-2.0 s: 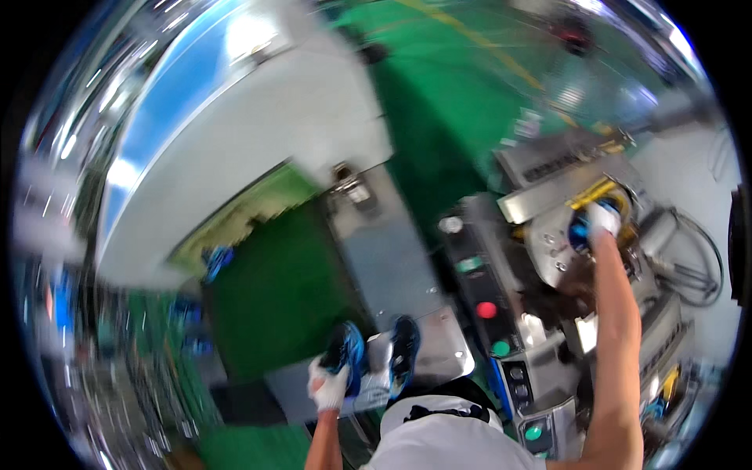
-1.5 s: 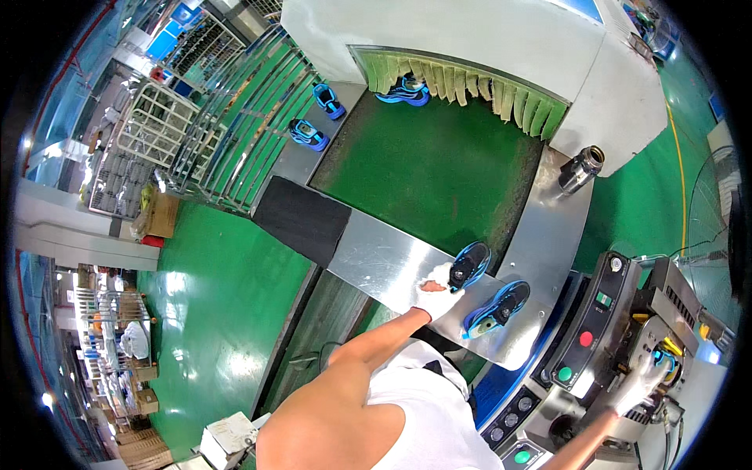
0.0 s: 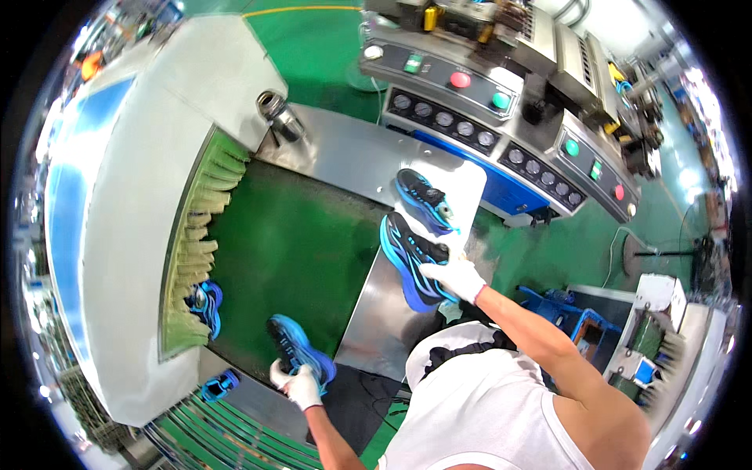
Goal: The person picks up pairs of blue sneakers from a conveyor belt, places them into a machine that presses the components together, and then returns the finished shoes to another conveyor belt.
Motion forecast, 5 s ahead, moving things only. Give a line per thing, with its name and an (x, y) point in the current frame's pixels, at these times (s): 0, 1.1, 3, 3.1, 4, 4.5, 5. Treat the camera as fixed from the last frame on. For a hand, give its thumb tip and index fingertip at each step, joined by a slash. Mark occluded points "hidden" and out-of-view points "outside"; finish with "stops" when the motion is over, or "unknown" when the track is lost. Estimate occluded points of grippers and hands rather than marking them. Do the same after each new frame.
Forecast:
blue and black sneaker: (416, 261) (636, 391) hidden hidden (653, 402) (653, 402) hidden
blue and black sneaker: (300, 350) (671, 351) hidden hidden (675, 352) stops
blue and black sneaker: hidden hidden hidden hidden (627, 112) (594, 109) (557, 155)
blue and black sneaker: (206, 307) hidden (235, 329) (244, 328) (662, 208) (658, 235) (621, 100)
left hand: (304, 367)/(280, 361) (657, 349)/(668, 338) (248, 334)/(242, 334) (259, 331)/(253, 330) (607, 123)/(596, 96) (581, 101)/(570, 84) (529, 174)/(515, 152)
right hand: (425, 271)/(440, 245) (639, 387)/(634, 404) (401, 185)/(406, 156) (398, 189)/(403, 157) (623, 242)/(622, 225) (626, 275)/(621, 273) (608, 105)/(606, 109)

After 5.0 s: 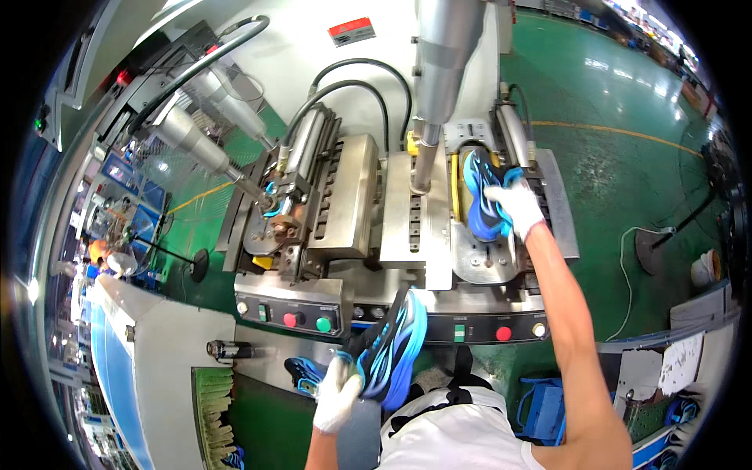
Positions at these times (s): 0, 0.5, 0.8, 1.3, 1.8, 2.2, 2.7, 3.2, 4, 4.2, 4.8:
blue and black sneaker: (273, 200) (273, 200) (273, 200) (273, 200) (273, 200) (273, 200) (273, 200) (273, 200) (306, 205) (268, 221) (329, 460)
blue and black sneaker: (388, 349) (326, 424) (330, 406) (337, 417) stops
blue and black sneaker: (486, 195) (492, 184) (469, 166) stops
blue and black sneaker: (236, 453) (236, 453) (236, 453) (236, 453) (239, 450) (282, 445) (292, 407) (331, 376) (399, 307) (348, 280) (320, 203)
left hand: (360, 379)/(354, 356) (343, 437)/(325, 443) (359, 407)/(340, 414) (253, 445)/(244, 445) (239, 457)/(234, 457) (274, 452)/(271, 449) (270, 397)/(267, 387) (346, 329)/(341, 316) (294, 195)/(278, 189) (249, 231)/(230, 222) (313, 460)/(299, 468)
right hand: (491, 195)/(497, 194) (477, 186)/(482, 177) (434, 279)/(434, 246) (484, 343)/(481, 316) (523, 376)/(528, 362) (330, 435)/(314, 410) (308, 425)/(307, 392) (338, 363)/(339, 347) (428, 330)/(432, 309) (387, 302)/(389, 285) (319, 189)/(324, 188)

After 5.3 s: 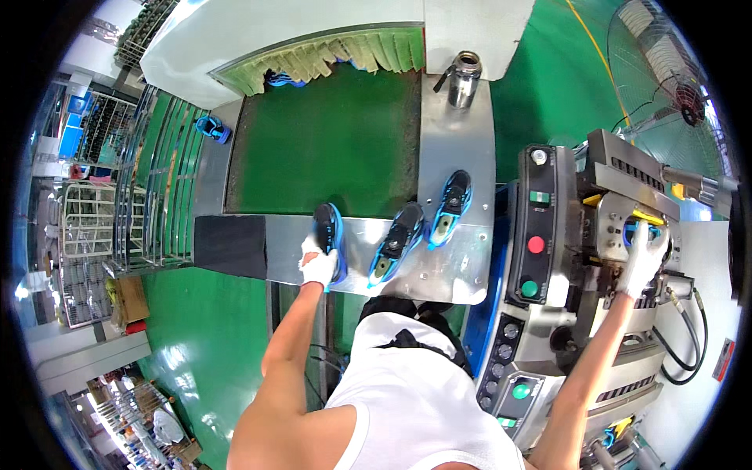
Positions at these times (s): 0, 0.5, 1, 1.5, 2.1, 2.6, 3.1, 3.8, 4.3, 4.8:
blue and black sneaker: (329, 241) (313, 242) (287, 235) (287, 235) (292, 235) (305, 245) (329, 213) (364, 465) outside hidden
blue and black sneaker: (396, 243) (396, 243) (407, 240) (400, 249) (406, 254) (410, 257) (387, 278) outside outside hidden
left hand: (332, 252)/(316, 238) (301, 246)/(290, 227) (309, 237)/(306, 217) (401, 238)/(408, 235) (297, 223)/(294, 201) (297, 259)/(276, 249) (304, 228)/(289, 223) outside outside (328, 151)/(327, 143)
right hand: (641, 225)/(665, 228) (468, 273)/(498, 261) (389, 265)/(406, 274) (386, 268)/(391, 266) (393, 276)/(414, 269) (401, 279)/(426, 277) (379, 298)/(401, 313) outside outside (394, 401)/(419, 401)

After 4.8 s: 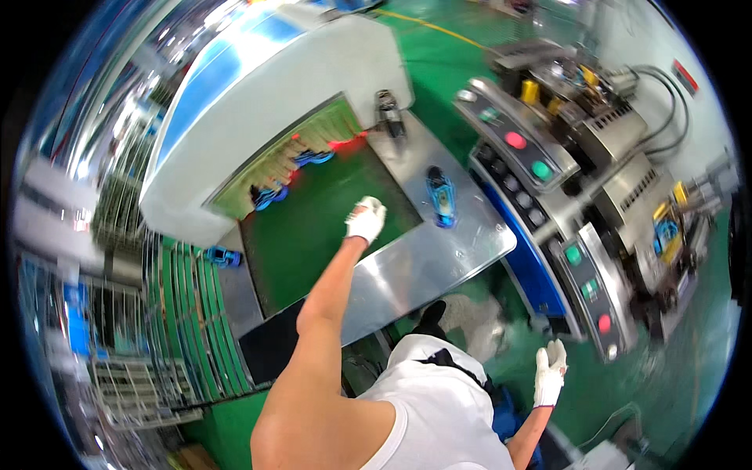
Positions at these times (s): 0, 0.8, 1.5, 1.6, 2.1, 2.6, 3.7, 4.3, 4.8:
blue and black sneaker: (666, 234) (666, 234) (666, 234) (666, 234) (663, 229) (659, 225) (413, 249) (424, 255) (424, 255)
blue and black sneaker: (269, 196) (286, 203) (448, 194) (514, 214) (642, 349) (658, 326) (679, 219) stops
blue and black sneaker: (313, 157) (313, 157) (313, 157) (313, 157) (313, 157) (313, 157) (313, 157) (313, 157) (320, 177)
left hand: (388, 213)/(382, 211) (284, 209)/(275, 208) (480, 239)/(483, 231) (526, 244)/(533, 231) (659, 233)/(652, 212) (652, 213)/(643, 205) (429, 273)/(406, 264) (321, 180)/(322, 164) (313, 200)/(309, 191)
right hand: (544, 355)/(559, 344) (536, 348)/(553, 342) (466, 266)/(482, 250) (497, 270)/(515, 262) (599, 380)/(598, 362) (623, 358)/(622, 359) (590, 247)/(613, 230) (537, 364)/(557, 352) (506, 343)/(525, 345)

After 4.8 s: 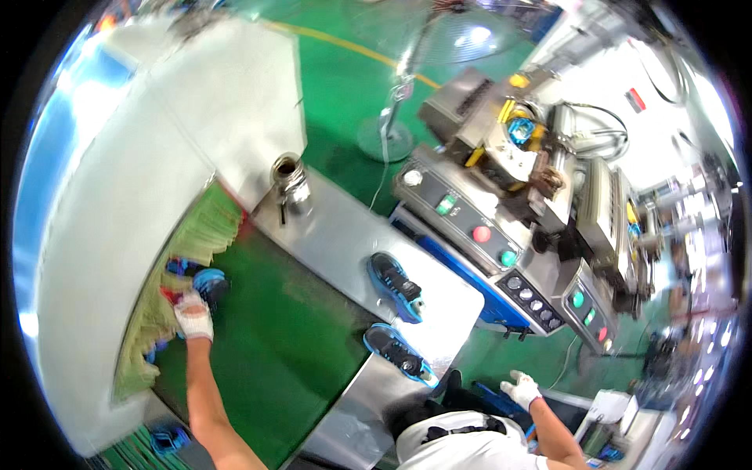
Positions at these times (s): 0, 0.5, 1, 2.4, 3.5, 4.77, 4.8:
blue and black sneaker: (521, 129) (521, 129) (521, 129) (345, 384) (376, 356) stops
blue and black sneaker: (207, 286) (369, 343) (574, 264) (498, 148) (526, 136) hidden hidden
blue and black sneaker: (155, 349) (155, 349) (155, 349) (155, 349) (155, 349) (365, 394) (386, 389)
left hand: (205, 311)/(194, 300) (328, 349)/(321, 338) (536, 209)/(532, 178) (347, 395)/(323, 403) (376, 375)/(349, 362) (364, 389)/(359, 378) (386, 390)/(384, 378)
right hand: (503, 385)/(514, 374) (487, 348)/(486, 333) (571, 275)/(548, 271) (501, 137)/(503, 134) (492, 270)/(498, 237) (413, 425)/(414, 379) (417, 415)/(421, 371)

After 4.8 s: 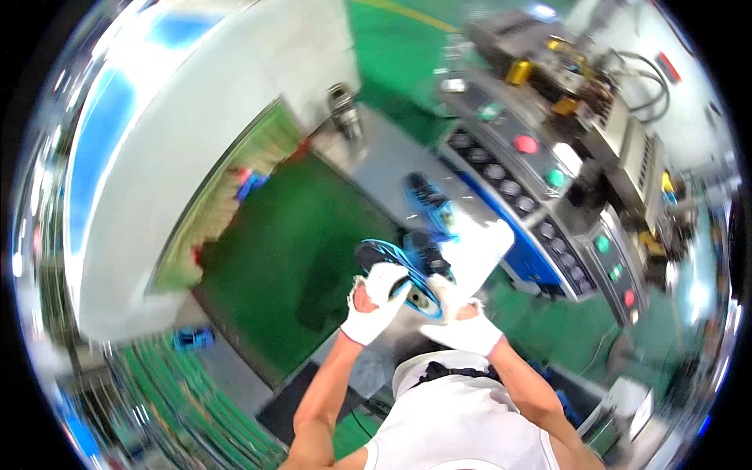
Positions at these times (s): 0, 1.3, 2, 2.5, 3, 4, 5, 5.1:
blue and black sneaker: (669, 199) (669, 199) (669, 199) (669, 199) (669, 199) (654, 206) (424, 265) (422, 262)
blue and black sneaker: (399, 276) (653, 294) (646, 296) (647, 291) (645, 308) (653, 288) (647, 193) (647, 193)
left hand: (404, 290)/(403, 276) (599, 251)/(607, 233) (581, 252)/(586, 234) (586, 247)/(593, 229) (641, 222)/(643, 197) (639, 195)/(630, 192) (404, 288)/(372, 279) (399, 285)/(368, 276)
right hand: (431, 324)/(441, 278) (637, 312)/(634, 300) (630, 315)/(627, 303) (633, 309)/(630, 300) (628, 327)/(627, 323) (633, 312)/(637, 311) (631, 198)/(642, 193) (619, 214)/(637, 202)

